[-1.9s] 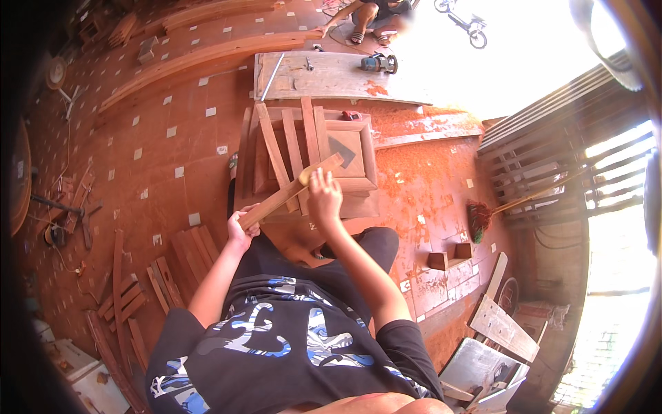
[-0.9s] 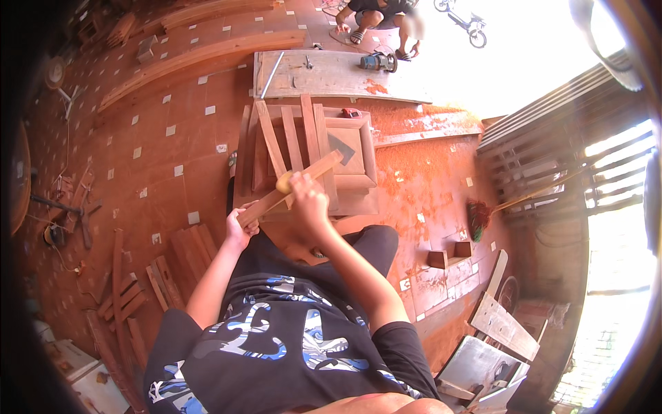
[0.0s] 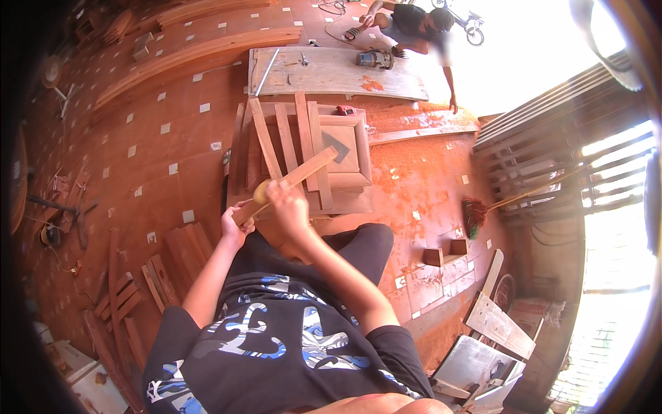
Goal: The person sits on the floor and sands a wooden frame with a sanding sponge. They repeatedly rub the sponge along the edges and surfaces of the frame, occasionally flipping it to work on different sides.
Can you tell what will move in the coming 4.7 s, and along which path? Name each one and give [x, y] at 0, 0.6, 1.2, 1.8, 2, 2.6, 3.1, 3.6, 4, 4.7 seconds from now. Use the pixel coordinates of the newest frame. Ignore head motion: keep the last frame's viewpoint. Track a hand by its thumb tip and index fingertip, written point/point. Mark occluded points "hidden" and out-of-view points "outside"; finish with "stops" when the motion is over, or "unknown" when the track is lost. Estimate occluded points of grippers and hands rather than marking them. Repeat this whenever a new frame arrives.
round yellow sanding disc: [266, 193] [269, 192] [298, 170] [295, 167] [235, 216] [263, 190] [299, 163] [293, 178] [264, 203] [269, 200]
right hand: [276, 198]/[274, 181] [279, 201]/[280, 187] [304, 181]/[303, 164] [299, 177]/[297, 163] [245, 225]/[240, 206] [271, 201]/[267, 184] [304, 172]/[302, 160] [302, 188]/[295, 173] [271, 213]/[265, 197] [276, 210]/[271, 194]

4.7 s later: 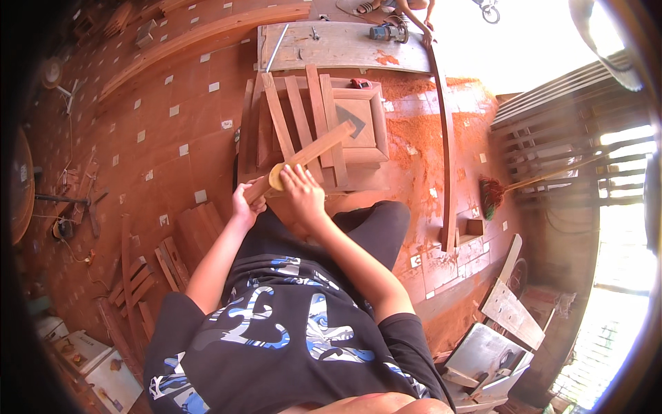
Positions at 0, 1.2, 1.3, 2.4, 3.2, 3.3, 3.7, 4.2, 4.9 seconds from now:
round yellow sanding disc: [281, 177] [332, 136] [335, 133] [296, 169] [311, 164] [325, 164] [343, 170] [347, 177] [359, 172]
left hand: [247, 184]/[262, 179] [250, 189]/[265, 183] [250, 189]/[266, 183] [239, 185]/[255, 189] [291, 163]/[278, 179] [293, 166]/[278, 177] [294, 170]/[276, 178] [280, 158]/[273, 177] [252, 198]/[247, 205]
right hand: [288, 188]/[283, 171] [334, 150]/[326, 139] [339, 146]/[332, 135] [299, 183]/[299, 165] [316, 173]/[310, 156] [324, 163]/[325, 153] [344, 164]/[343, 160] [353, 171]/[350, 168] [362, 169]/[360, 165]

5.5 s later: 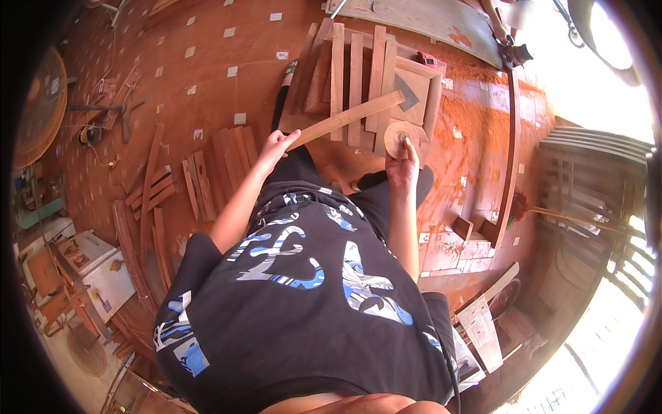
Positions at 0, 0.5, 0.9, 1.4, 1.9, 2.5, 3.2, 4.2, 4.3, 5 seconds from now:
round yellow sanding disc: [401, 140] [399, 142] [404, 147] [422, 141] [409, 127] [401, 102] [376, 106] [396, 103] [384, 105] [359, 114]
left hand: [300, 130]/[283, 142] [302, 125]/[285, 136] [307, 125]/[292, 115] [381, 121]/[382, 89] unknown
right hand: [408, 139]/[405, 134] [403, 139]/[402, 133] [407, 143]/[398, 143] [420, 141]/[417, 150] [417, 134]/[406, 129] [403, 109]/[401, 94] [377, 119]/[372, 100] [391, 118]/[387, 96] [382, 121]/[378, 98] [356, 129]/[360, 105]

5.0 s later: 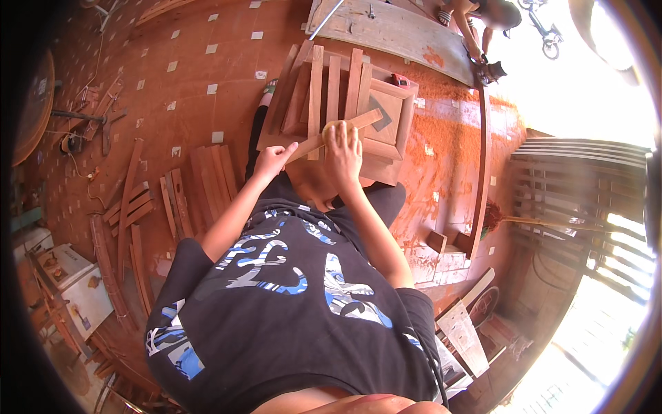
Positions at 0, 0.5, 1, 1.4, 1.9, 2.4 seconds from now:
round yellow sanding disc: [335, 135] [339, 139] [363, 129] [360, 126] [355, 130] [340, 138]
right hand: [332, 149]/[337, 125] [337, 140]/[340, 124] [369, 123]/[381, 119] [354, 128]/[370, 120] [344, 142]/[345, 122] [340, 147]/[340, 124]

